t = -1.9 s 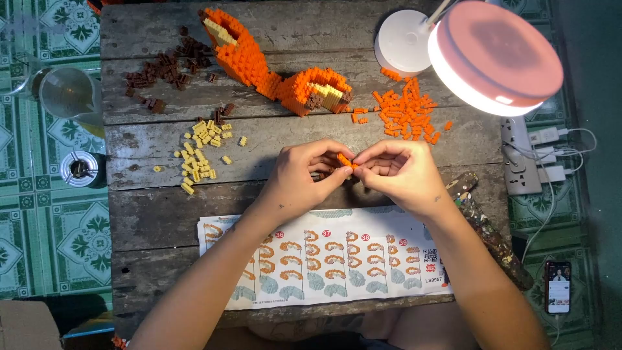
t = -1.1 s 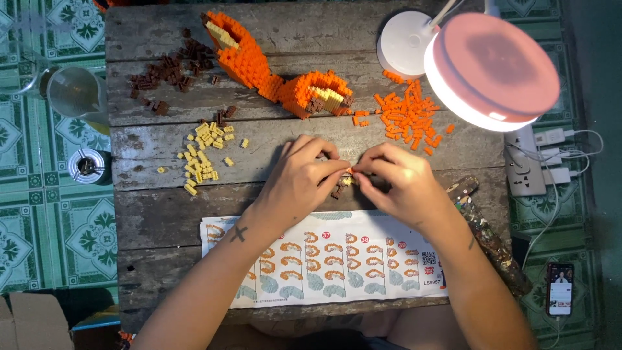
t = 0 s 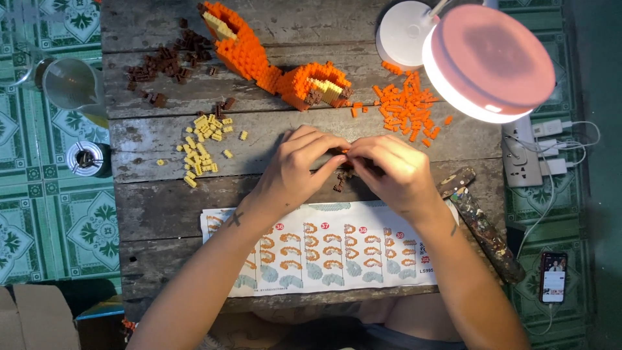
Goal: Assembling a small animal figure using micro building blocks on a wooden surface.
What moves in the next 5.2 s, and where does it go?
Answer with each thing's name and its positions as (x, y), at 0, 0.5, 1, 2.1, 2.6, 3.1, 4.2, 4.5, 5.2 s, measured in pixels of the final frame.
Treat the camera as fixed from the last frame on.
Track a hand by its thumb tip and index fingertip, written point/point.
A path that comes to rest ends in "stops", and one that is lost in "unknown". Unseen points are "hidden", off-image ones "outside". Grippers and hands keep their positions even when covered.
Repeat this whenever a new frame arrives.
curved orange, cream and brown block section: (343, 173) (345, 175) (356, 173) (350, 173) (348, 176) (355, 167) (356, 160) (357, 164) (356, 173)
left hand: (344, 156)/(351, 145) (334, 162)/(338, 159) (336, 166)/(339, 162) (335, 165)/(338, 162) (335, 165)/(337, 162) (338, 164)/(340, 159) (322, 145)/(327, 132) (320, 151)/(327, 133) (323, 157)/(328, 149)
right hand: (353, 151)/(350, 154) (354, 167)/(352, 161) (358, 164)/(355, 161) (353, 163)/(352, 162) (354, 167)/(353, 168) (364, 124)/(365, 117) (519, 267)/(547, 255) (515, 267)/(543, 248) (553, 266)/(582, 266)

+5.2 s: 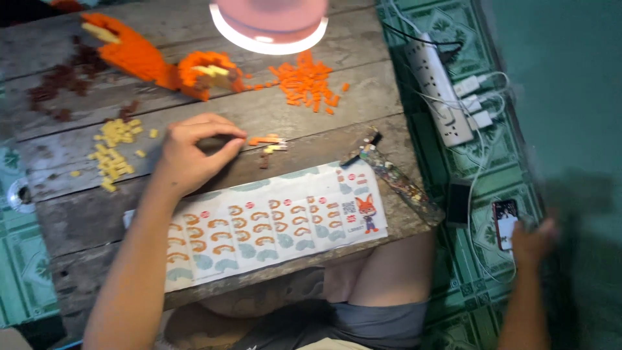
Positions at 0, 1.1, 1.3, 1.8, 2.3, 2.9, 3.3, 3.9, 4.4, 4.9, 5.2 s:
curved orange, cream and brown block section: (268, 145) (268, 145) (268, 145) (268, 145) (268, 145) (268, 145) (268, 145) (259, 140) (253, 143) (241, 142) (241, 142)
small orange block piece: hidden hidden hidden hidden hidden hidden hidden hidden (255, 121) (253, 129) (252, 134)
left hand: (239, 143)/(241, 135) (245, 143)/(248, 139) (248, 142)/(251, 137) (252, 145)/(255, 128) (253, 142)/(256, 127) (253, 138)/(255, 122) (256, 139)/(258, 125) (255, 138)/(258, 131) (249, 141)/(259, 132) (250, 134)/(250, 129) (248, 136)/(245, 137)
right hand: (520, 222)/(545, 216) (276, 144)/(272, 135) (274, 147)/(268, 136) (277, 142)/(272, 132) (273, 139)/(267, 127) (270, 136)/(266, 123) (273, 136)/(267, 126) (281, 59)/(285, 52) (264, 127)/(262, 117) (264, 132)/(258, 130) (270, 148)/(263, 136)

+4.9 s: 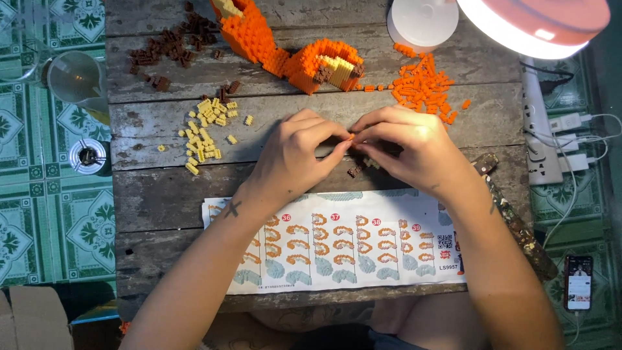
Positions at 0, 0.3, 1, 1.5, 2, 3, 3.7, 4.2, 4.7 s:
curved orange, cream and brown block section: (363, 160) (363, 160) (363, 160) (363, 160) (363, 160) (366, 147) (363, 155) stops
small orange block piece: (352, 138) (348, 142) (356, 129) (359, 123) (357, 129) (357, 139) hidden hidden hidden
left hand: (345, 142)/(347, 137) (340, 143)/(338, 143) (342, 138)/(341, 129) (344, 135)/(350, 121) (347, 140)/(353, 125) (352, 147)/(356, 138) (347, 153)/(354, 138) (350, 147)/(346, 142) (347, 135)/(352, 121)
right hand: (363, 144)/(361, 141) (365, 162)/(361, 148) (364, 139)/(362, 126) (364, 131)/(362, 118) (362, 134)/(363, 121) (360, 141)/(363, 129) (406, 109)/(396, 105) (396, 97)/(395, 81) (359, 131)/(356, 129)

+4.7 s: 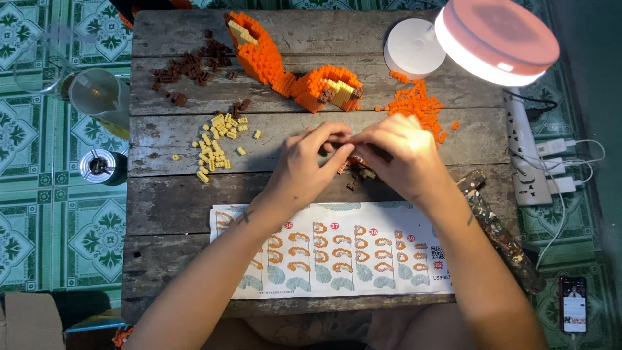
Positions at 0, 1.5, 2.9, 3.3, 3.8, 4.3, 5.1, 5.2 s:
curved orange, cream and brown block section: (358, 167) (358, 167) (358, 167) (358, 167) (358, 167) (358, 172) (360, 118) (359, 116)
small orange block piece: hidden (348, 137) (352, 132) (352, 133) (354, 133) (387, 116) (387, 114) (375, 123)
left hand: (347, 146)/(352, 134) (345, 144)/(352, 136) (348, 138)/(348, 126) (349, 139)/(348, 127) (349, 139)/(352, 129) (351, 175)/(351, 160) (346, 135)/(340, 122) (345, 134)/(338, 122)
right hand: (358, 144)/(355, 142) (375, 121)/(375, 116) (366, 139)/(362, 128) (363, 141)/(361, 128) (360, 142)/(360, 127) (385, 120)/(388, 105) (380, 121)/(386, 106) (373, 131)/(377, 112)

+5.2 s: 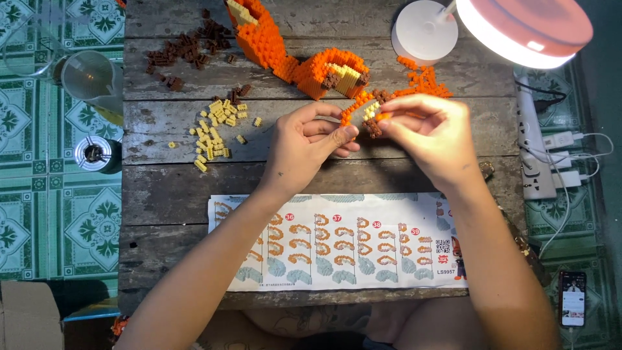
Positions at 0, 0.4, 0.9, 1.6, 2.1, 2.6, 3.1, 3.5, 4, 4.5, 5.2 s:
curved orange, cream and brown block section: (366, 109) (361, 99) (364, 101) (364, 106) (363, 142) (364, 147) (364, 146) (360, 147) (360, 142) stops
small orange block piece: (383, 117) (364, 128) (364, 127) (360, 129) hidden hidden hidden hidden hidden hidden hidden
left hand: (352, 127)/(344, 115) (347, 119)/(343, 105) (349, 126)/(345, 111) (350, 129)/(345, 110) (346, 146)/(353, 137) (345, 152)/(352, 138) (345, 152)/(349, 146) (343, 163)/(353, 149) (347, 159)/(349, 152) stops
right hand: (380, 125)/(386, 104) (369, 133)/(372, 114) (367, 133)/(374, 103) (364, 137)/(374, 104) (438, 113)/(437, 104) (415, 131)/(413, 115) (413, 129)/(408, 115) (385, 163)/(378, 147) (369, 173)/(367, 161) (365, 166)/(370, 162) (364, 164)/(369, 162)

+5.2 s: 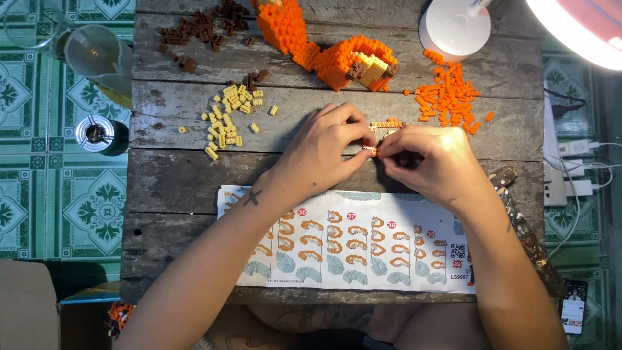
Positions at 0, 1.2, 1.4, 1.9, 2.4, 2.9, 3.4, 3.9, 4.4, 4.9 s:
curved orange, cream and brown block section: (381, 134) (377, 139) (383, 138) (381, 135) (381, 133) (382, 133) (384, 131) (388, 129) (388, 128) (414, 115)
large orange block fox ears model: (312, 51) (312, 51) (312, 51) (312, 51) (312, 51) (312, 51) (312, 51) (312, 51) (312, 51) (327, 79)
left hand: (366, 154)/(369, 144) (364, 153)/(368, 143) (372, 156)/(372, 151) (370, 155)/(369, 155) (368, 152)/(374, 148) (367, 152)/(373, 148) (367, 153)/(372, 151) (336, 96)/(314, 29) (355, 103)/(358, 66) (366, 118)/(366, 84)
right hand: (382, 159)/(387, 157) (392, 158)/(389, 142) (389, 158)/(390, 145) (389, 158)/(388, 145) (387, 156)/(386, 147) (392, 162)/(387, 152) (408, 139)/(400, 117) (416, 135)/(417, 121) (414, 127)/(415, 124) (441, 119)/(447, 115)

